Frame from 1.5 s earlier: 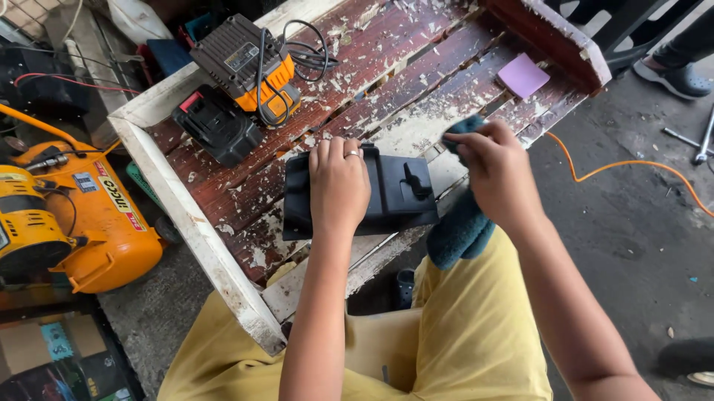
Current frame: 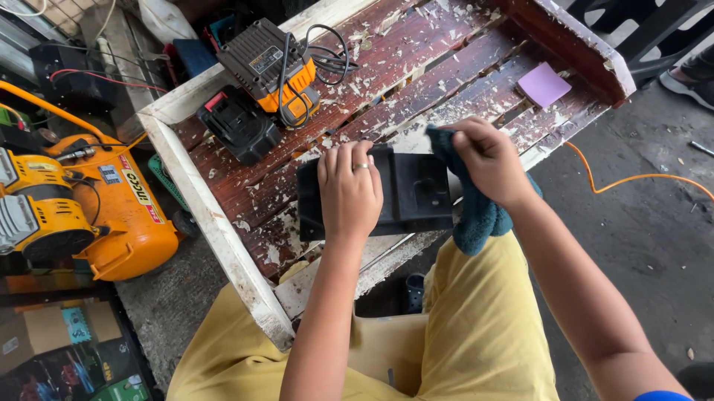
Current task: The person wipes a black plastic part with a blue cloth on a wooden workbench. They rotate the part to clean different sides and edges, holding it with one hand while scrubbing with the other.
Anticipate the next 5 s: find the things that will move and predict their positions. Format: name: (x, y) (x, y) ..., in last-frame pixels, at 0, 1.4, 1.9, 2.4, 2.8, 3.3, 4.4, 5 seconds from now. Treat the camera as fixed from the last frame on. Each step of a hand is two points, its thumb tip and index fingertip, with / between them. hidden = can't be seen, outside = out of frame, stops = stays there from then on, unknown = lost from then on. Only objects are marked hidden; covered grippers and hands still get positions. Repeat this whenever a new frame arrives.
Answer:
blue cloth: (474, 206) (454, 206) (458, 160) (446, 192) (453, 240) (470, 267) (467, 237) (443, 209)
right hand: (451, 137)/(441, 130) (459, 174)/(450, 173) (457, 173)/(458, 146) (447, 200)/(439, 174) (432, 174)/(424, 152) (481, 233)/(468, 209) (465, 210)/(462, 197) (450, 209)/(456, 207)

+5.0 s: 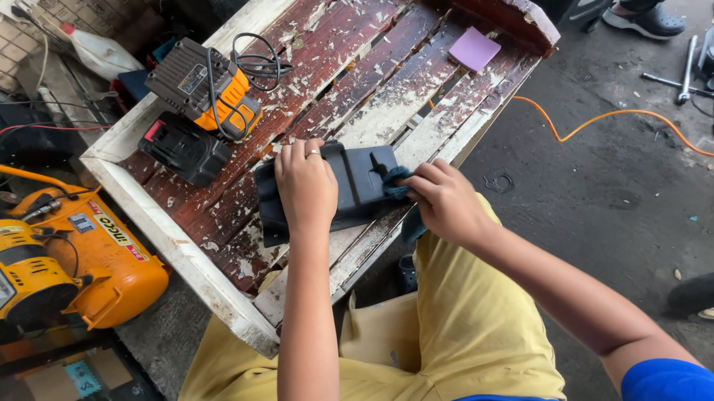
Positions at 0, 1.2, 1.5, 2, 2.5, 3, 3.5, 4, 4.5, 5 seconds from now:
blue cloth: (402, 192) (399, 184) (403, 179) (420, 217) (411, 199) (427, 201) (407, 141) (409, 159) (409, 164) (411, 213)
right hand: (408, 190)/(413, 188) (402, 207)/(399, 179) (403, 194)/(403, 168) (400, 172)/(395, 160) (414, 184)/(402, 157) (397, 144)/(389, 137) (417, 132)/(407, 140) (373, 190)/(369, 167) (370, 190)/(370, 169) (368, 155)/(368, 150)

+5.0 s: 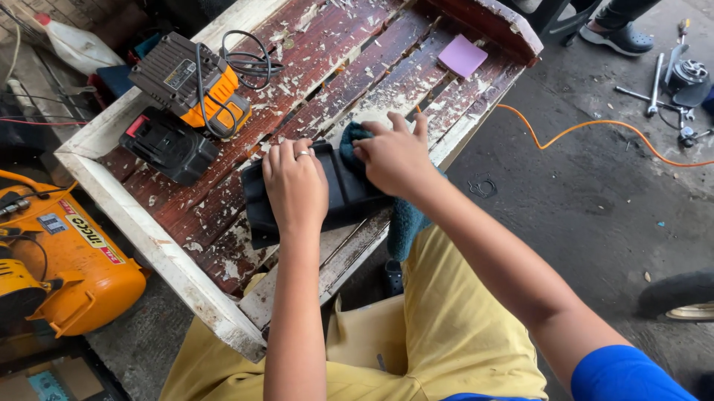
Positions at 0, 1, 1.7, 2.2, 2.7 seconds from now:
blue cloth: (399, 212) (383, 115) (418, 167) (417, 202) (399, 183)
black plastic part: (321, 193) (303, 150) (319, 191) (326, 190) (321, 187)
left hand: (311, 153)/(309, 147) (289, 109)/(285, 105) (310, 148)/(308, 144) stops
right hand: (357, 153)/(357, 149) (391, 129)/(373, 113) (346, 170)/(357, 148) (372, 145)/(377, 143) (396, 183)/(392, 175)

